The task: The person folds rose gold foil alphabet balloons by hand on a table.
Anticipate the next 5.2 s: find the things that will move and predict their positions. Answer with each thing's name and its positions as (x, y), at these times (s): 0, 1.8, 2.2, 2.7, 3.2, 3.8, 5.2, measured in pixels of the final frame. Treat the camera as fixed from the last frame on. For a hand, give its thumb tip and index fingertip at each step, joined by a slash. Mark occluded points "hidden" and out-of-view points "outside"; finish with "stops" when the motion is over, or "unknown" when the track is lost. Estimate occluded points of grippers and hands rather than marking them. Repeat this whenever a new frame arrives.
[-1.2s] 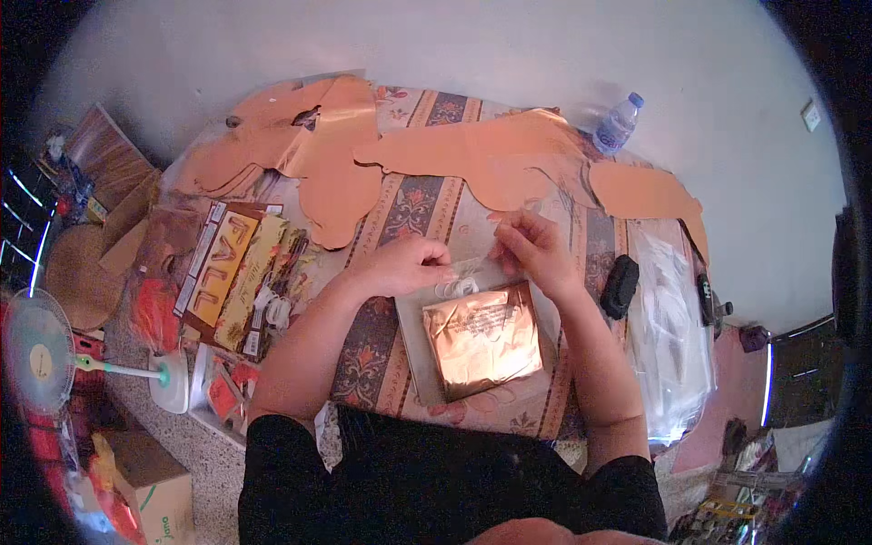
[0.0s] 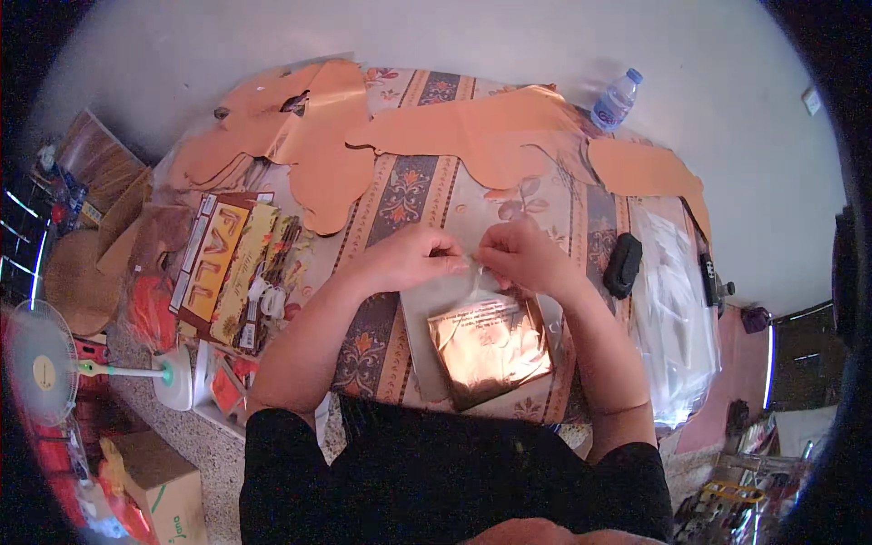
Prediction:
folded rose gold foil balloon in clear bag: (486, 343) (484, 333) (487, 332) (488, 324) (487, 321) (487, 318) (485, 312)
left hand: (463, 268)/(456, 265) (463, 392)/(464, 372) (467, 391)/(467, 370) (468, 385)/(472, 366) (491, 380)/(494, 355) (488, 380)/(495, 351) (493, 374)/(493, 346)
right hand: (480, 256)/(488, 266) (473, 251)/(482, 246) (521, 201)/(523, 213) (581, 329)/(590, 327) (557, 362)/(558, 351) (556, 359)/(557, 349) (554, 329)/(561, 318)

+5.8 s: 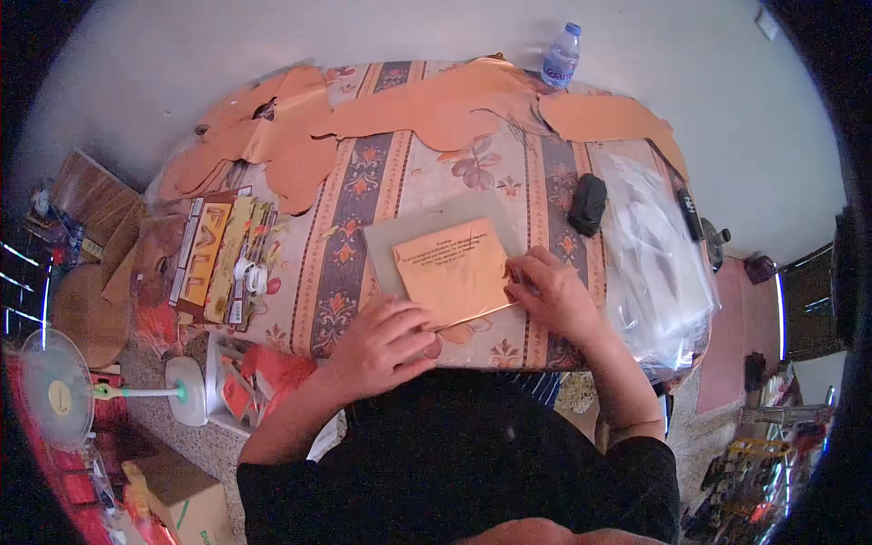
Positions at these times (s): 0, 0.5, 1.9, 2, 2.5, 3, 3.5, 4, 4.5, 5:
folded rose gold foil balloon in clear bag: (448, 268) (446, 269) (458, 250) stops
left hand: (429, 358)/(432, 332) (443, 308)/(451, 286) (423, 299)/(435, 265) (422, 302)/(435, 265) (424, 303)/(436, 265) (419, 304)/(436, 266) (420, 305)/(434, 268) (423, 301)/(434, 264) (426, 303)/(436, 266) (430, 305)/(434, 266)
right hand: (518, 285)/(515, 265) (517, 291)/(514, 266) (428, 342)/(430, 331) (427, 342)/(430, 332) (435, 341)/(432, 326) (435, 341)/(434, 325) (435, 342)/(433, 327) (438, 339)/(435, 322) (438, 341)/(438, 324) (465, 342)/(464, 330)

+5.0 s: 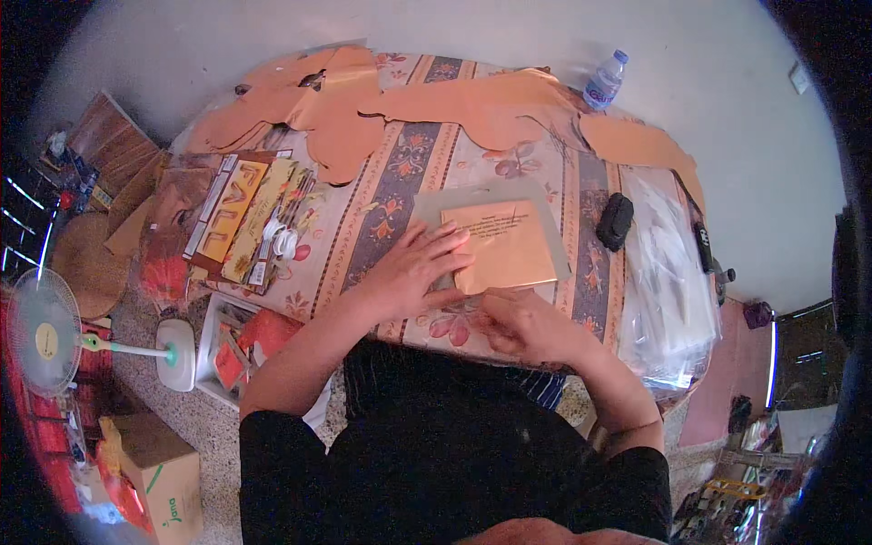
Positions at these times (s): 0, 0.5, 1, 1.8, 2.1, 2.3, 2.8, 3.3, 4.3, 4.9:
right hand: (491, 334)/(492, 322) (677, 273)/(678, 278) (581, 309)/(583, 275) (593, 289)/(599, 282) (651, 284)/(654, 279) (619, 335)/(621, 334) (589, 338)/(594, 334) (603, 287)/(612, 281) (597, 288)/(608, 290) (598, 289)/(607, 289)

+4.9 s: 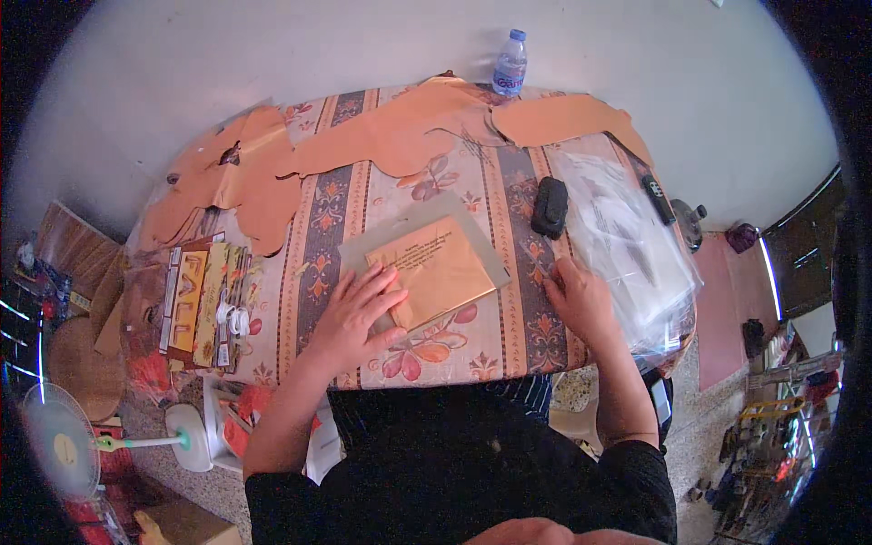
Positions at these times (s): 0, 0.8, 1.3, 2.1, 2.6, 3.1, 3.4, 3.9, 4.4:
right hand: (550, 280)/(560, 277) (550, 280)/(560, 278) (552, 277)/(562, 276) (544, 279)/(553, 277) (497, 291)/(495, 252) (455, 297)/(451, 241) (454, 299)/(453, 243) (477, 300)/(481, 242) (481, 291)/(481, 242)

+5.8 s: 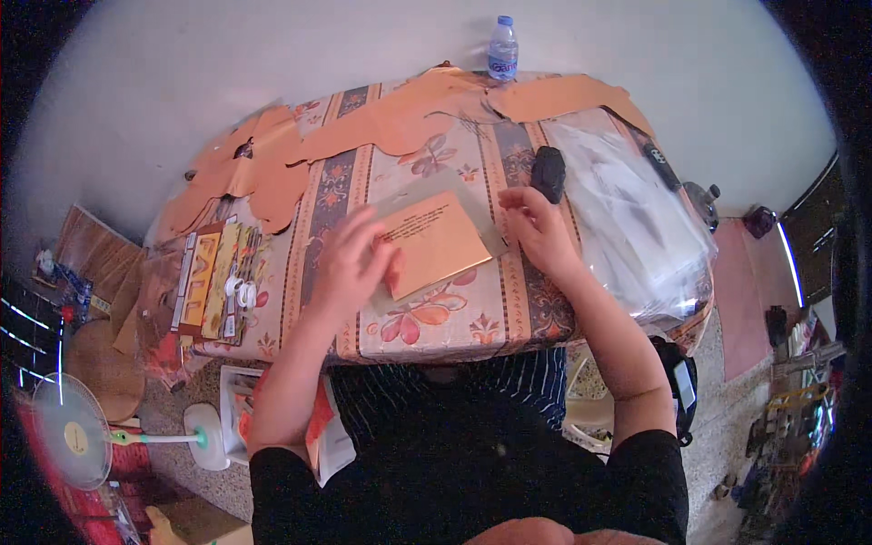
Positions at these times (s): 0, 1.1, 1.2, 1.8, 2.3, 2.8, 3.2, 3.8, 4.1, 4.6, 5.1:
left hand: (379, 244)/(375, 219) (458, 238)/(459, 207) (458, 238)/(458, 207) (466, 271)/(471, 244) (469, 274)/(473, 246) (466, 258)/(469, 248) (466, 255)/(467, 247) (469, 266)/(468, 250) (467, 263)/(469, 248) (462, 263)/(468, 248) (452, 259)/(450, 213)
right hand: (512, 213)/(503, 200) (498, 273)/(505, 262) (497, 273)/(505, 262) (505, 265)/(505, 255) (552, 240)/(556, 232) (574, 233)/(582, 236) (546, 282)/(553, 280) (509, 260)/(524, 258) (513, 266)/(522, 262) (509, 261)/(522, 256) (503, 289)/(503, 274)

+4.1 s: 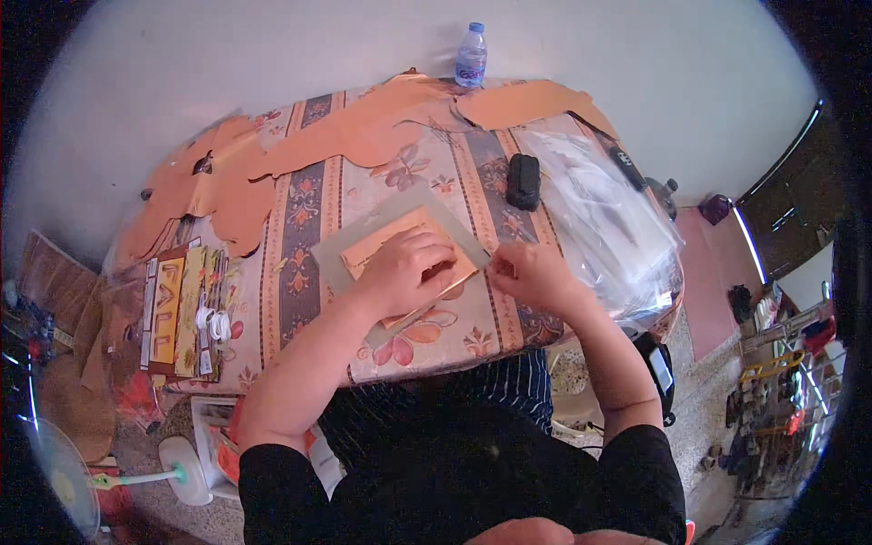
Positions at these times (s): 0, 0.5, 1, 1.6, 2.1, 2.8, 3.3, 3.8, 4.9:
left hand: (449, 276)/(450, 259) (444, 276)/(449, 260) (432, 272)/(427, 224) (407, 303)/(411, 268) (408, 306)/(409, 272) (413, 308)/(410, 272) stops
right hand: (494, 275)/(502, 270) (491, 270)/(503, 264) (488, 299)/(487, 284) (486, 304)/(486, 294) (483, 315)/(484, 304) (474, 329)/(470, 313) (475, 333)/(471, 318) (456, 339)/(451, 327) (464, 340)/(457, 325)

